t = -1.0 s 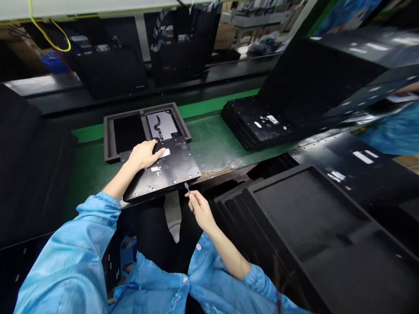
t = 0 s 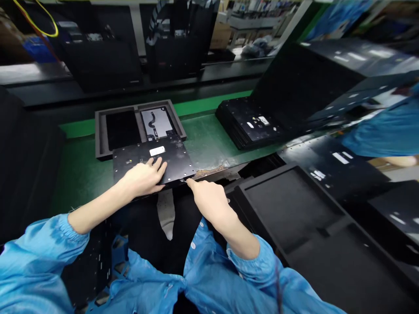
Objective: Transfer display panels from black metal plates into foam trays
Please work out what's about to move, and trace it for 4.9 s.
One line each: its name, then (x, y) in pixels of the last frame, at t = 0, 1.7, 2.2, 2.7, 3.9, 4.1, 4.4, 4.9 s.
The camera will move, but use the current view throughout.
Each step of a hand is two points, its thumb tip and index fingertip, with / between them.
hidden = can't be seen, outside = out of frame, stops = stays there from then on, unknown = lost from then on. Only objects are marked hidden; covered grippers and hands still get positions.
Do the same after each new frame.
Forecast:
thin metal pry tool: (184, 181) hidden (183, 111) hidden hidden (202, 193) (189, 208) (191, 207)
display panel with ribbon cable: hidden hidden (162, 127) hidden (122, 129) stops
left hand: (162, 184)/(165, 163) (162, 189)/(166, 179) (149, 186)/(148, 171) (149, 185)/(148, 170) (116, 196)/(115, 184) (101, 230)/(98, 220) (103, 237)/(91, 237) (102, 237)/(91, 232)

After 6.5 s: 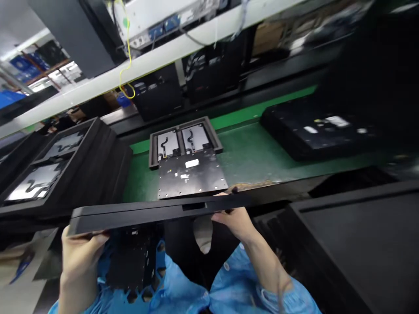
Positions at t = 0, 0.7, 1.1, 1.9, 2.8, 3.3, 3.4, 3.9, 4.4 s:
thin metal pry tool: hidden (224, 169) (226, 193) (218, 196) (216, 198) (222, 198) stops
black metal plate with torn sticker: (160, 212) (188, 176) stops
left hand: (106, 228)/(104, 224) (147, 170)/(154, 162) (186, 157)/(182, 155) (202, 154)/(196, 157) stops
right hand: (206, 215)/(205, 200) (238, 171)/(219, 161) (224, 199)/(221, 202) (218, 200)/(213, 205) (218, 200)/(215, 206) (222, 203)/(219, 209) (222, 202)/(218, 209) (220, 200)/(215, 207) (220, 200)/(214, 202)

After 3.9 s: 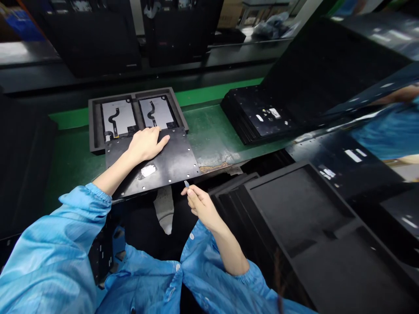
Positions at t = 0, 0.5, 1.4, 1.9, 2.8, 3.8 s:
thin metal pry tool: (187, 185) (187, 184) (187, 182) (174, 173) (174, 219) (213, 92)
black metal plate with torn sticker: (153, 164) (153, 164) (152, 160) (146, 153) (146, 148) (150, 165)
display panel with ribbon cable: hidden hidden hidden (157, 178) (147, 187) (184, 104)
left hand: (168, 136)/(160, 137) (168, 136)/(160, 136) (164, 187)/(171, 153) (148, 167)/(155, 153) (146, 155)/(147, 150) (133, 190)/(136, 174)
right hand: (189, 190)/(183, 196) (187, 188)/(180, 189) (194, 186)/(192, 186) (176, 177)/(182, 176) (169, 193)/(157, 189) (197, 97)/(196, 101)

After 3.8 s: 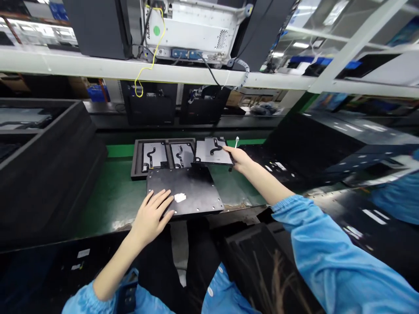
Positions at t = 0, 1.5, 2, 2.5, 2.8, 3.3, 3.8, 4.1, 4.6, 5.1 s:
thin metal pry tool: (236, 147) (372, 311) (223, 175) (171, 159) (199, 177) (223, 161) (210, 131) (199, 131) (222, 186) (222, 188)
display panel with ribbon cable: (213, 151) hidden hidden hidden (167, 198) (204, 160) (202, 144) (186, 152) stops
dark two-slot foam tray: hidden (361, 296) (218, 145) (169, 155) stops
right hand: (223, 148)/(223, 150) outside/(362, 307) (225, 176)/(215, 169) (170, 162)/(174, 166) (195, 168)/(184, 176) (209, 163)/(211, 162) (203, 136)/(205, 136) (194, 135)/(191, 142) (216, 186)/(213, 183) (222, 187)/(216, 185)

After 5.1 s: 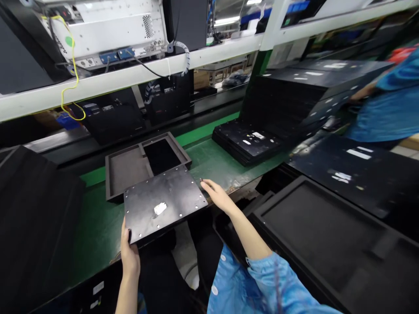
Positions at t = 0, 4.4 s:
black metal plate with torn sticker: (164, 204) (253, 127)
left hand: (126, 227)/(126, 215) (230, 118)/(234, 126)
right hand: (201, 183)/(197, 181) (292, 110)/(288, 113)

